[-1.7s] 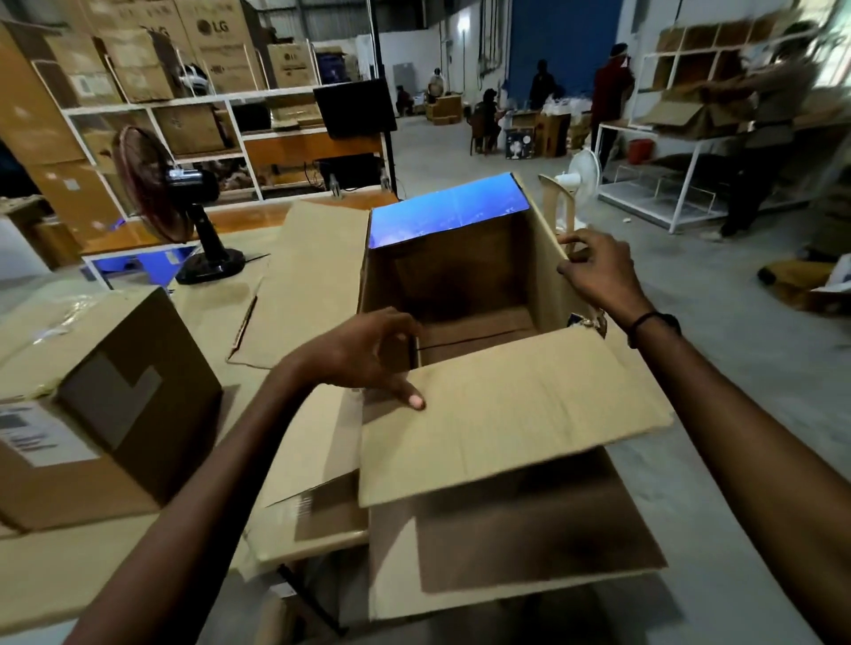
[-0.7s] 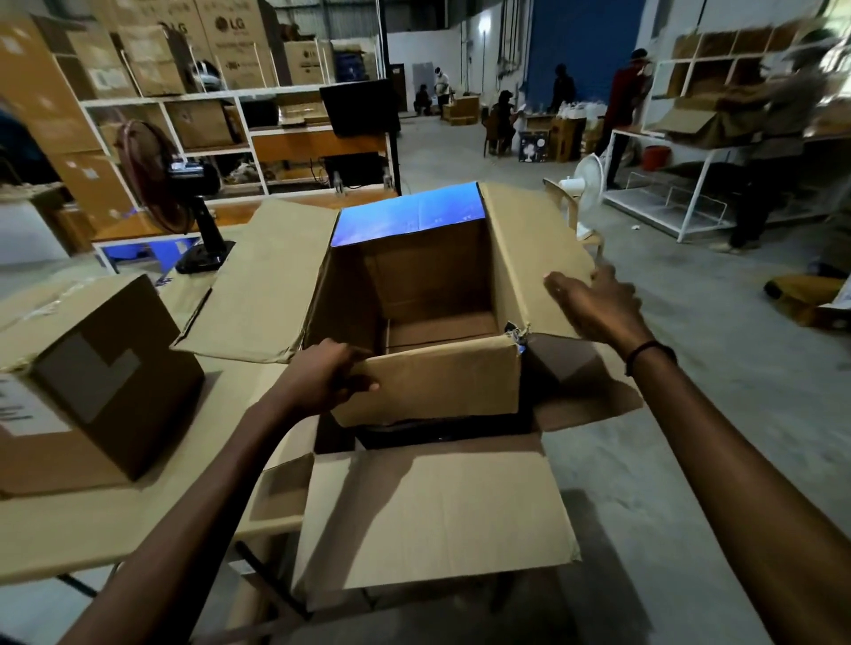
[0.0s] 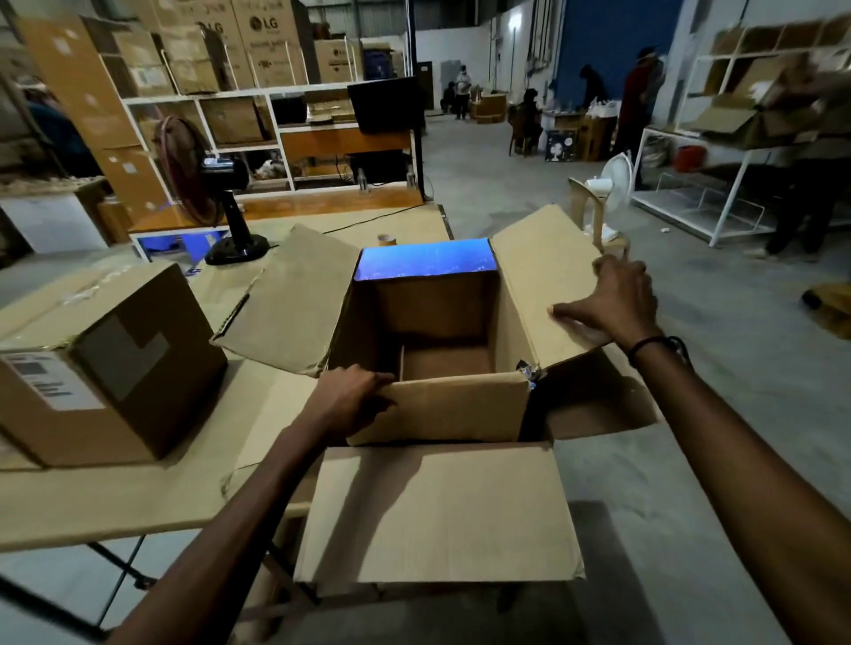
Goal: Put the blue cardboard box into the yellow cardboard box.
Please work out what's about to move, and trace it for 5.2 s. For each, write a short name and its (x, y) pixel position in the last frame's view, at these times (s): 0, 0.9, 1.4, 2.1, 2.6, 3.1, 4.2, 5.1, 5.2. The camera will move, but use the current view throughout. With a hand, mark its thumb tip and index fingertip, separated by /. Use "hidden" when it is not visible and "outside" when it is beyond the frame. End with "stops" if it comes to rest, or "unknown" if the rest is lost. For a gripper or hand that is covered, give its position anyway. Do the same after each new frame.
blue printed cardboard box with brown interior: (432, 352) (441, 358) (444, 356) (443, 377) (440, 374) (454, 372) (438, 378) (442, 399) (445, 402)
left hand: (394, 398)/(394, 377) (369, 388)/(356, 372) (357, 391)/(338, 405) (329, 373)/(331, 414) (336, 352)/(326, 364) (346, 358)/(347, 395) (318, 357)/(292, 387) unknown
right hand: (552, 311)/(600, 273) (458, 375)/(465, 359) (455, 379)/(462, 366) (464, 404)/(460, 390) (517, 350)/(539, 330) (533, 334)/(539, 329) (520, 333)/(520, 310) (480, 324)/(479, 312) (475, 313)/(473, 299)

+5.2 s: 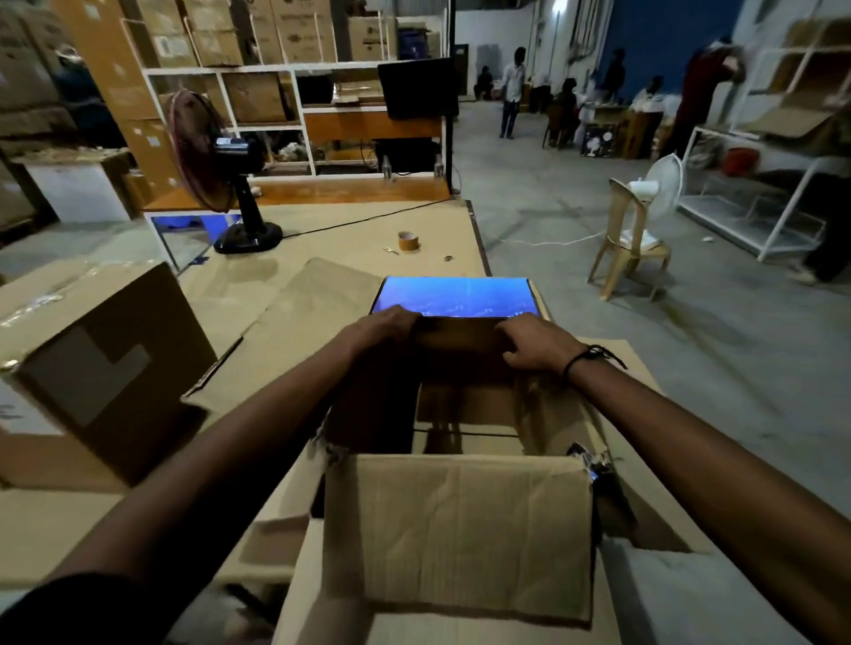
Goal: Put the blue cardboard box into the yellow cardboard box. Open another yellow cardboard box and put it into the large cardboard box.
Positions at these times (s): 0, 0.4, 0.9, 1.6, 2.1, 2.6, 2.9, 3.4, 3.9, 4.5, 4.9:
blue printed cardboard box with brown interior: (459, 428) (459, 433) (464, 442) (458, 440) (454, 423) (393, 406) stops
yellow cardboard box with white barcode label: (86, 375) (86, 375) (86, 375) (86, 375) (86, 375) (86, 375) (86, 375) (86, 375) (86, 372) (108, 370) (134, 379)
left hand: (405, 345)/(410, 331) (413, 306)/(415, 248) (407, 314)/(413, 274) (367, 402)/(345, 345) (361, 395)/(338, 357) (202, 406)/(185, 389) (1, 458)/outside outside outside outside outside
right hand: (509, 359)/(506, 337) (500, 308)/(504, 263) (486, 308)/(499, 269) (539, 404)/(556, 349) (540, 398)/(552, 348) (362, 390)/(361, 357) (140, 416)/(151, 383) outside outside/(6, 320) (8, 414)/(59, 348) (18, 414)/(54, 359)

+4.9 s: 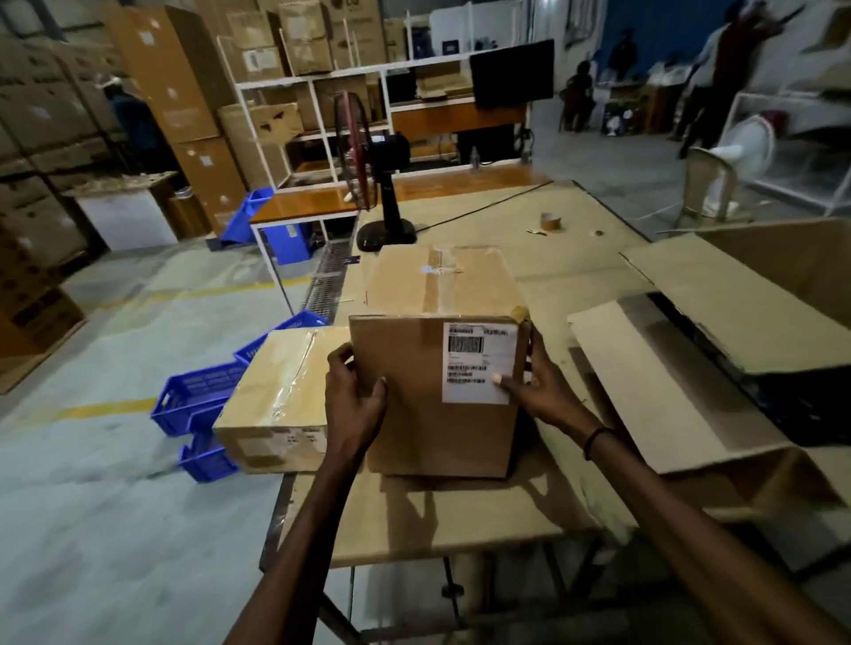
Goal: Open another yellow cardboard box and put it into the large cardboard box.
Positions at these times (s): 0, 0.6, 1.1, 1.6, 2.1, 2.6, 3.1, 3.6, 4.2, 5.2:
yellow cardboard box with white barcode label: (439, 359) (514, 356) (510, 408) (503, 402) (495, 383) (487, 343) (495, 374) (489, 378) (474, 376) (474, 376)
left hand: (390, 374)/(356, 341) (437, 326)/(411, 292) (474, 356)/(456, 322) (520, 489)/(433, 430) (524, 477)/(453, 440) (467, 353)/(414, 314) (455, 326)/(428, 305) (506, 359)/(464, 303) (432, 312)/(423, 276) (427, 338)/(405, 319)
right hand: (495, 377)/(513, 323) (588, 283)/(603, 268) (559, 319)/(567, 297) (617, 365)/(605, 336) (603, 468)/(611, 436) (554, 323)/(574, 279) (516, 308)/(529, 293) (496, 346)/(490, 298) (504, 352)/(476, 329) (581, 301)/(572, 300)

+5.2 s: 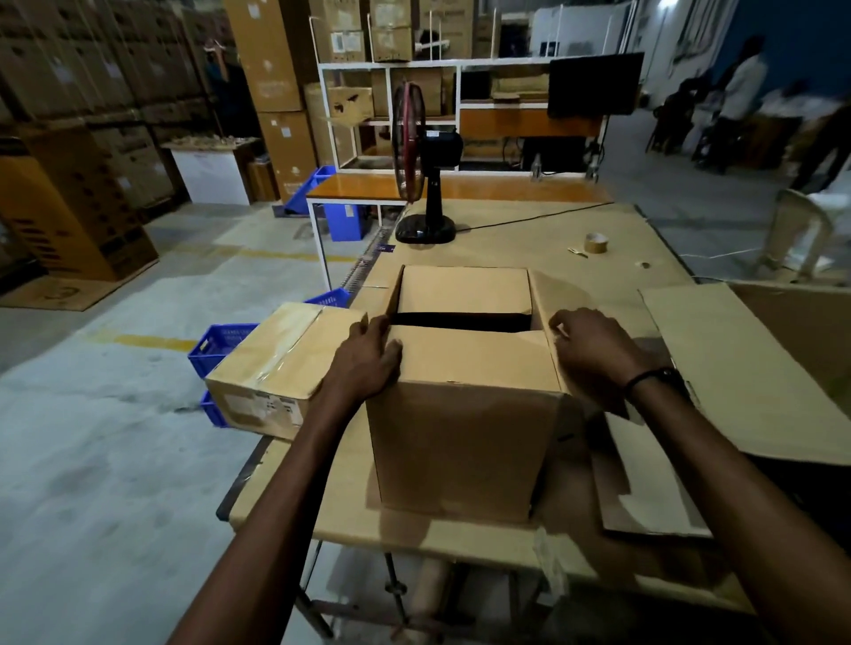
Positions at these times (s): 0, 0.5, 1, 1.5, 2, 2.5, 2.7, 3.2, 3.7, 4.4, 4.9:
left hand: (398, 338)/(385, 315) (419, 322)/(415, 324) (393, 254)/(414, 283) (425, 376)/(451, 344) (429, 407)/(422, 313) (433, 379)/(407, 325) (436, 375)/(406, 323) (403, 358)/(398, 313) (401, 355)/(387, 295) (405, 342)/(394, 285) (400, 342)/(393, 287)
right hand: (563, 332)/(556, 330) (494, 320)/(487, 321) (501, 260)/(490, 240) (497, 271)/(511, 239) (493, 296)/(506, 259) (514, 355)/(519, 294) (513, 347)/(510, 283) (518, 342)/(513, 290) (486, 299)/(502, 241) (485, 288)/(501, 269) (516, 323)/(521, 280)

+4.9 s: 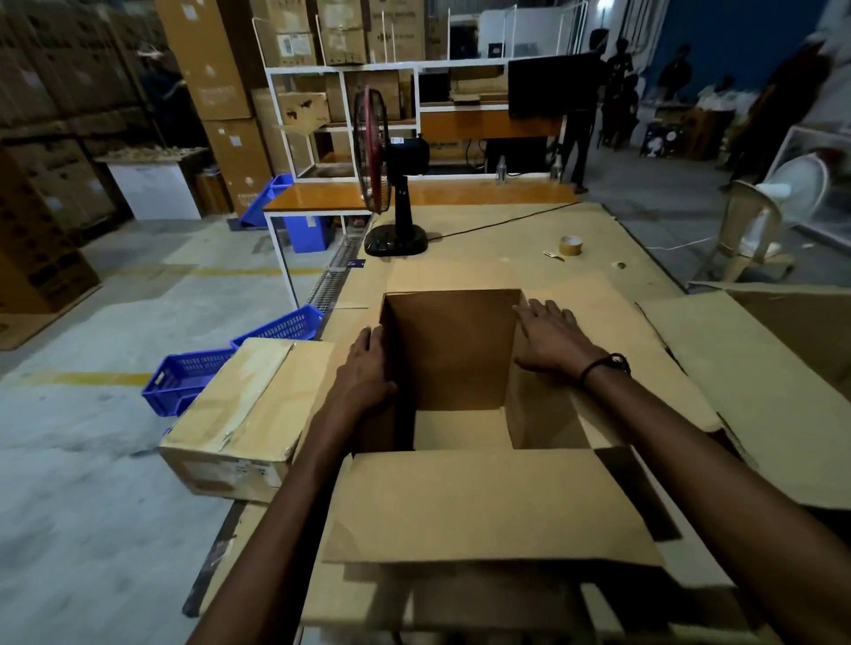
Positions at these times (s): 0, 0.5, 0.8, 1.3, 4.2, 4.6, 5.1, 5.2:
yellow cardboard box with white barcode label: (465, 426) (472, 431) (470, 445) (499, 454) outside outside outside outside
left hand: (390, 388)/(377, 323) (372, 418)/(372, 349) (400, 398)/(370, 364) (417, 374)/(380, 340) unknown
right hand: (518, 354)/(519, 304) (559, 406)/(559, 345) (563, 399)/(558, 345) (587, 381)/(592, 334) outside outside unknown

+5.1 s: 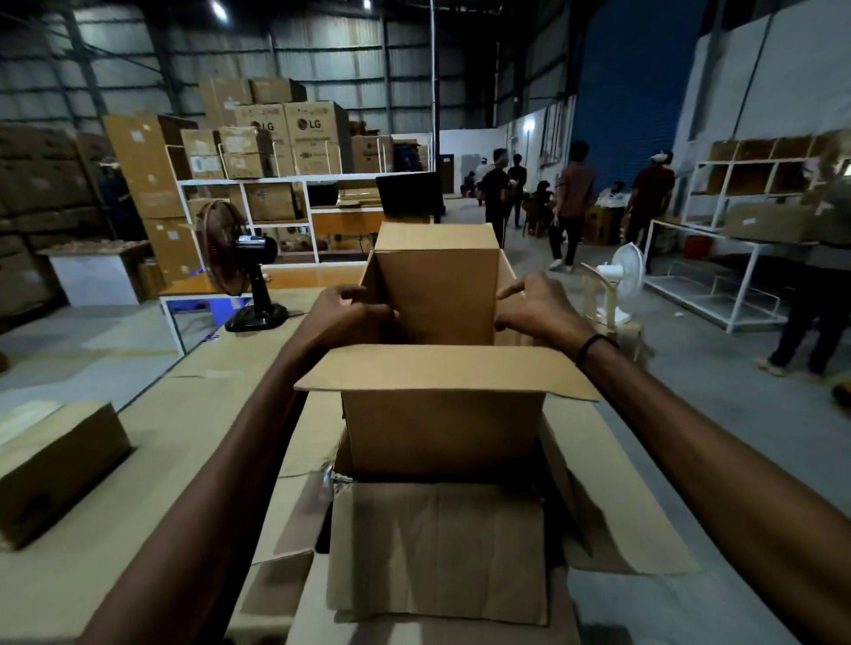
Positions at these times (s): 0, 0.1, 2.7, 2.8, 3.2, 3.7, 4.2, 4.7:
yellow cardboard box with white barcode label: (443, 371) (444, 377) (441, 383) (441, 383) (440, 394) (448, 412) (443, 417) (443, 417)

